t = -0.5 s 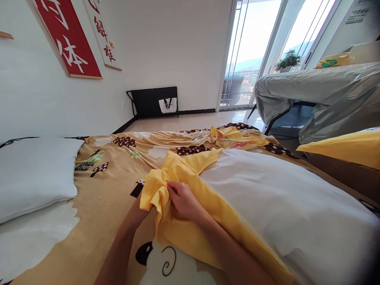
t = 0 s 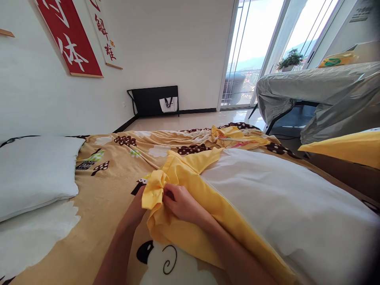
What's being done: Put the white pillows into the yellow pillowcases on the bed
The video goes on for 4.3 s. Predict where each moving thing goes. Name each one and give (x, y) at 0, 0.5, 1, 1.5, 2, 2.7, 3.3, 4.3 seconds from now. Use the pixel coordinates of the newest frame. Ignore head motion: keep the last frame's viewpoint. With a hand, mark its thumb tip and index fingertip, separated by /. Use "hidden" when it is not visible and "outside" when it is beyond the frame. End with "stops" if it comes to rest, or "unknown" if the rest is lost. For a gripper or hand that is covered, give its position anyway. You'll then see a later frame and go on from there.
yellow pillowcase: (199, 206) (195, 205) (192, 206) (201, 205) (201, 205) (202, 206) (202, 205) (186, 207)
right hand: (164, 196)/(166, 200) (168, 188)/(168, 194) (177, 181)/(172, 181) (166, 186)/(167, 193) (165, 189)/(173, 196) (168, 186)/(174, 195) (164, 190)/(166, 193) (228, 204)/(232, 209)

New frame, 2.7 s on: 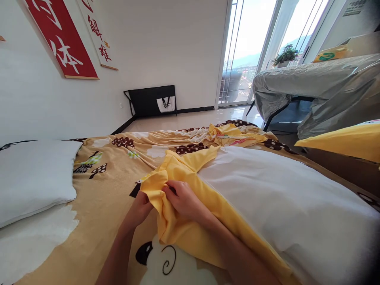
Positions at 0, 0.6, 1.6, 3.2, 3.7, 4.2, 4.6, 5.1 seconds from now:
yellow pillowcase: (199, 206) (199, 204) (184, 207) hidden (191, 218) (183, 218) (179, 211) (182, 210)
white pillow: (284, 206) (284, 206) (284, 206) (284, 206) (284, 206) (284, 206) (284, 206) (270, 208)
left hand: (164, 199)/(167, 192) (156, 191)/(158, 188) (125, 180)/(127, 174) unknown
right hand: (164, 187)/(171, 196) (161, 191)/(163, 193) (225, 202)/(229, 207) unknown

